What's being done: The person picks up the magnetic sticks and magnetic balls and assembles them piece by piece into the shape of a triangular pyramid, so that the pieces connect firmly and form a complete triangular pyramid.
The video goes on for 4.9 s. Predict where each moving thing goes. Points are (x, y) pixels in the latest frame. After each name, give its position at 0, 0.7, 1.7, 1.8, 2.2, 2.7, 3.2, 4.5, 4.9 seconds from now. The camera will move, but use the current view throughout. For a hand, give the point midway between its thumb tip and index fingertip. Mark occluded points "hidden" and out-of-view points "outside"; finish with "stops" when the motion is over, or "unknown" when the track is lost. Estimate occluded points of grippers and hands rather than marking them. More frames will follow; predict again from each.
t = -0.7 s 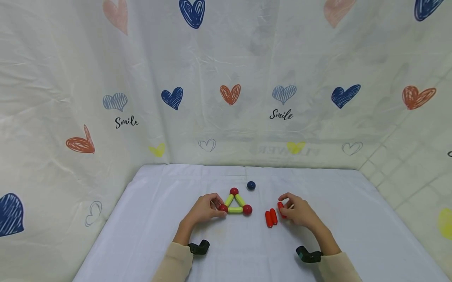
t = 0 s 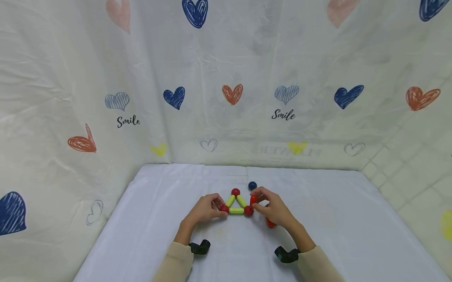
triangle of green sticks and red balls: (237, 204) (237, 204) (236, 204) (237, 205) (238, 209) (238, 214) stops
red magnetic stick: (253, 201) (250, 202) (249, 202) (249, 202) (248, 212) (241, 220) (234, 222) (231, 220) (230, 216)
red magnetic stick: (275, 217) (275, 217) (275, 217) (275, 217) (281, 215) (278, 208) (254, 201) (249, 209) (250, 209)
right hand: (258, 201) (255, 203) (277, 212) (277, 213) (283, 213) (282, 209) (260, 201) (253, 210) (254, 212)

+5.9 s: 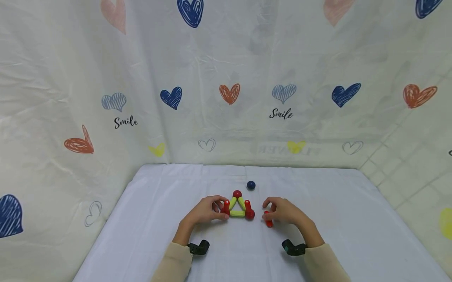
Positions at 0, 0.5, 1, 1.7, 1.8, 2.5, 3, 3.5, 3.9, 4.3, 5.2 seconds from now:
red magnetic stick: (248, 205) (248, 205) (248, 209) (249, 210) (248, 210) (244, 212) (235, 215) (236, 215) (236, 216) (236, 216) (244, 214)
red magnetic stick: (268, 219) (268, 214) (258, 198) (242, 190) (241, 190) (243, 193) (246, 198) stops
right hand: (270, 215) (271, 213) (263, 198) (247, 190) (246, 190) (247, 194) (251, 198) (249, 201) (248, 202) (249, 202) (251, 219)

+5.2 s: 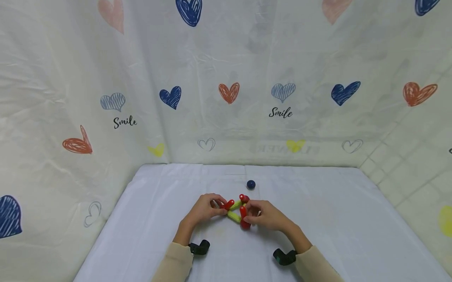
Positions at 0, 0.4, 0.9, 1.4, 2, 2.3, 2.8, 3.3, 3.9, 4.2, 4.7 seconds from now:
red magnetic stick: (244, 213) (245, 210) (245, 207) (245, 207) (243, 205) stops
dark blue magnetic ball: (251, 185) (251, 185) (251, 185) (251, 185) (251, 185) (250, 185) (251, 184) (246, 182) (236, 188) (236, 189) (236, 193)
right hand: (250, 218) (252, 215) (252, 213) (253, 214) (260, 186) (257, 185) (256, 185) (251, 183) (242, 190) (241, 191) (242, 195)

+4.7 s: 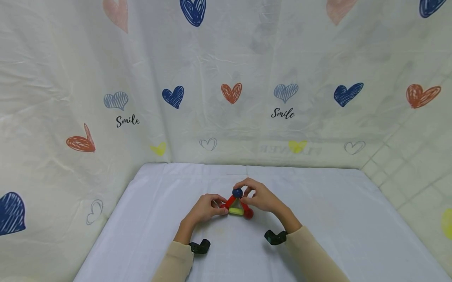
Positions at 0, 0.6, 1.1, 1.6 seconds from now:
right hand: (243, 195) (246, 195) (255, 208) (256, 212)

